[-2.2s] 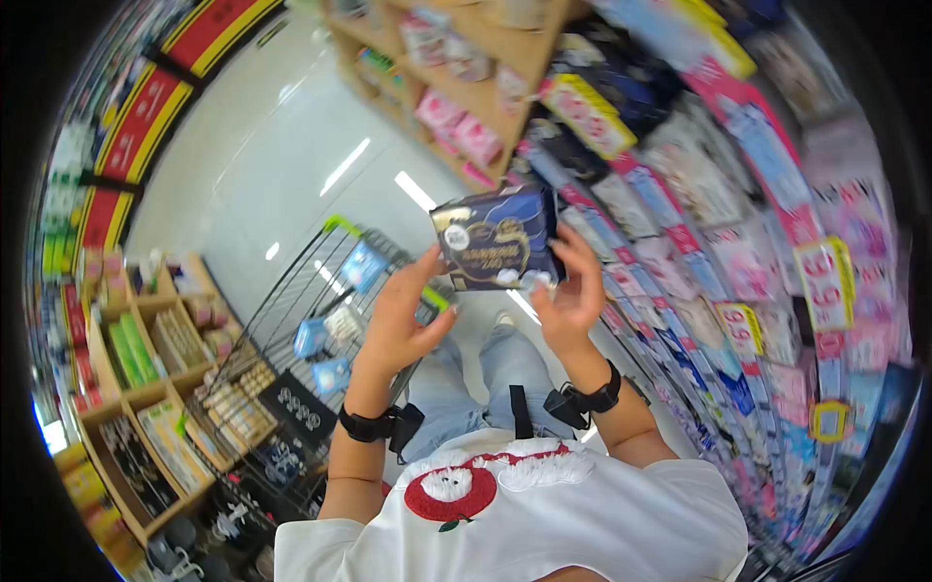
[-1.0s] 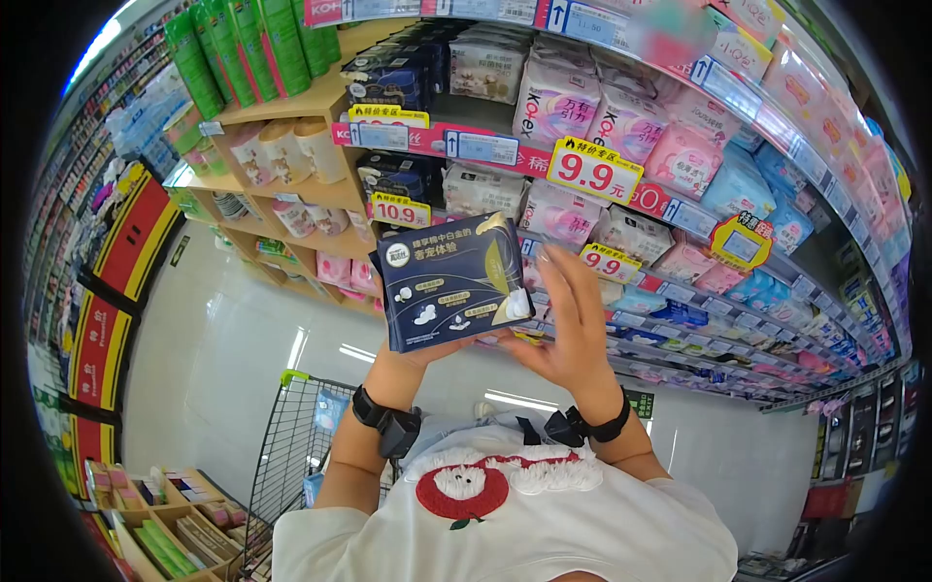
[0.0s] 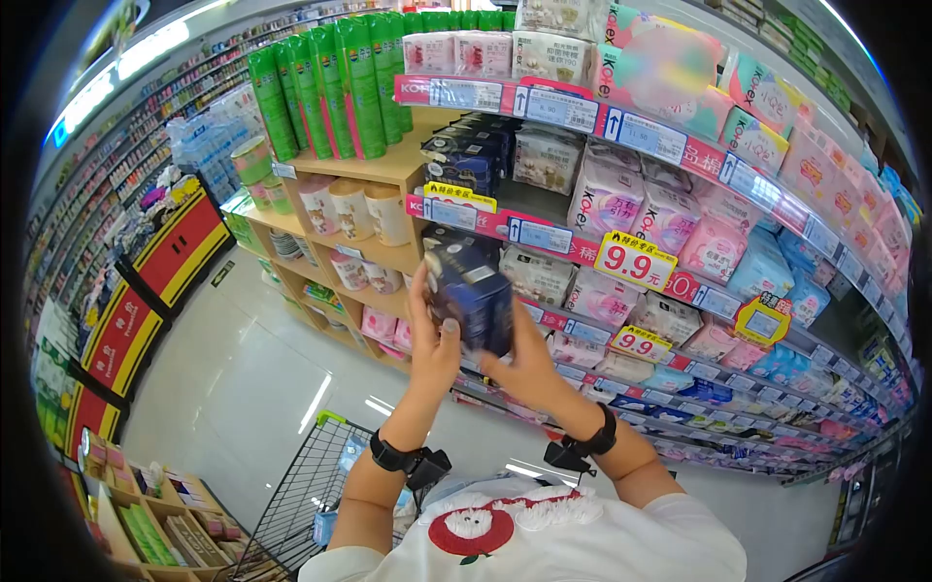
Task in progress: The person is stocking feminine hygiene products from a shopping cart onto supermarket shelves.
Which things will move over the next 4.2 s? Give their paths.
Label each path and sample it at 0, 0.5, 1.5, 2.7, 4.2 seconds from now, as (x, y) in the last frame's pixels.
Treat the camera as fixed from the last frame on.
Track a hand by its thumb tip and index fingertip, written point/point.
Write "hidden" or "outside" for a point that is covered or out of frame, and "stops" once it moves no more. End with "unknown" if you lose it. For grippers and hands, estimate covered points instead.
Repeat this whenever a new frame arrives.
dark navy sanitary pad pack: (469, 295) (481, 155) (491, 138) (459, 160) (459, 160)
left hand: (461, 317)/(427, 267) (461, 169)/(434, 133) (475, 126)/(456, 110) (423, 296)/(408, 283) (349, 520)/(354, 521)
right hand: (474, 350)/(498, 283) (523, 136)/(503, 150) (503, 123)/(519, 113) (454, 292)/(448, 263) (347, 506)/(359, 501)

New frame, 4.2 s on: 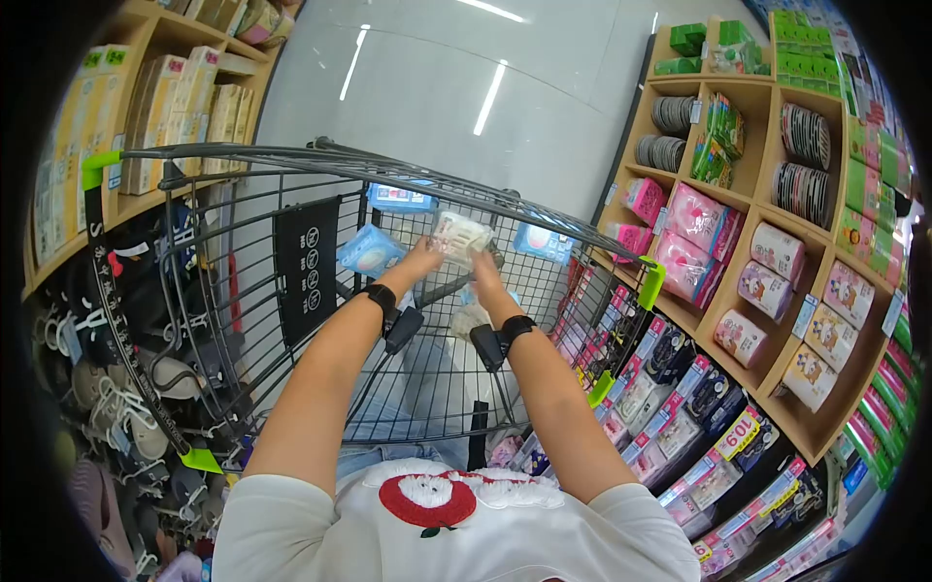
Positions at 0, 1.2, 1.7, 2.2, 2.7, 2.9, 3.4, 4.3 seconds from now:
white Kotex pad pack: (460, 237) outside outside outside (720, 521) (699, 550) (756, 561) (756, 531)
left hand: (445, 253)/(437, 243) outside outside outside (718, 552)/(714, 552) (709, 559)/(696, 564) (763, 555)/(752, 554) (756, 564)/(747, 553)
right hand: (470, 247)/(474, 243) outside outside outside outside outside (735, 579)/outside (740, 545)/(761, 544)

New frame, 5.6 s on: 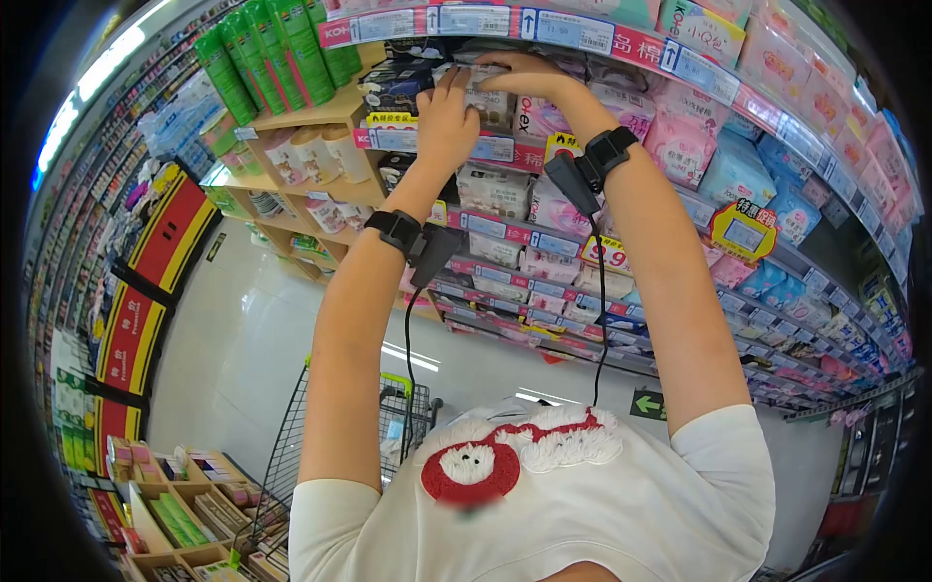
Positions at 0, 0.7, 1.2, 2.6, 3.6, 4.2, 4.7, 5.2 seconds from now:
white Kotex pad pack: (488, 99) (466, 96) stops
light blue sanitary pad pack: (357, 498) (357, 498) (357, 498) (357, 498) (355, 501) (346, 491) (316, 484) (288, 479)
left hand: (467, 107)/(466, 71) (432, 314)/(421, 298) (366, 449)/(362, 445) (380, 508)/(389, 506) (358, 504)/(366, 503) (355, 498)/(335, 490) (327, 504)/(306, 487) (302, 498)/(286, 478)
right hand: (481, 87)/(476, 62) (471, 307)/(464, 299) (406, 442)/(396, 439) (400, 470)/(406, 462) (364, 497)/(355, 486) (354, 468)/(363, 479) (329, 463)/(329, 471) (297, 457)/(291, 454)

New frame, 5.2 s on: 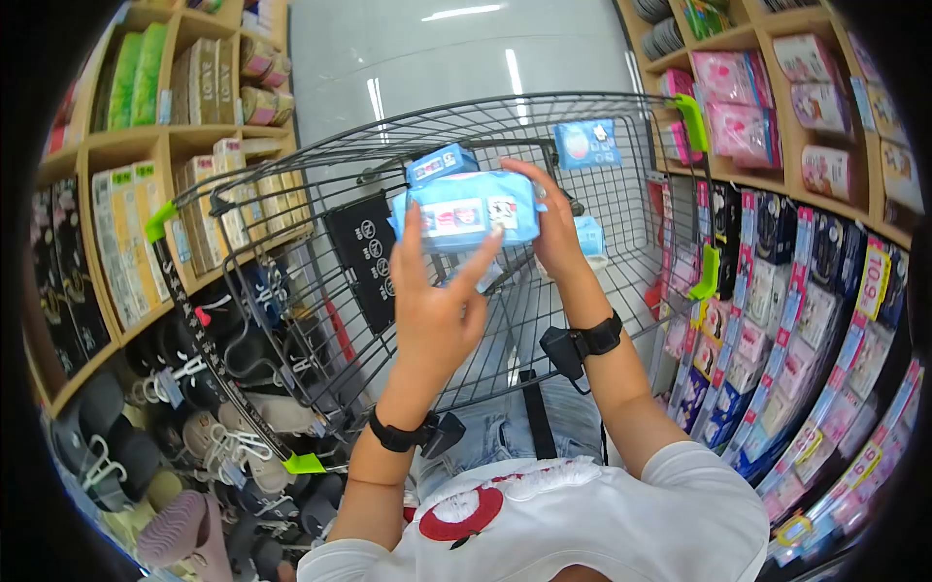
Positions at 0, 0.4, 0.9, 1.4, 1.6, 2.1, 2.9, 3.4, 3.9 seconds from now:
light blue sanitary pad pack: (466, 211) (586, 264) (674, 361) (682, 487) (666, 522) (606, 581) (672, 576) outside (767, 573)
left hand: (462, 287)/(494, 235) (563, 297)/(559, 223) (652, 405)/(694, 352) (649, 504)/(675, 465) (637, 549)/(673, 518) outside outside outside (750, 580)/outside
right hand: (531, 194)/(507, 161) (628, 288)/(613, 252) (701, 380)/(686, 355) (706, 519)/(701, 500) (677, 536)/(684, 514) (622, 570)/(620, 576) (666, 578)/(676, 569) outside (760, 568)/(765, 571)

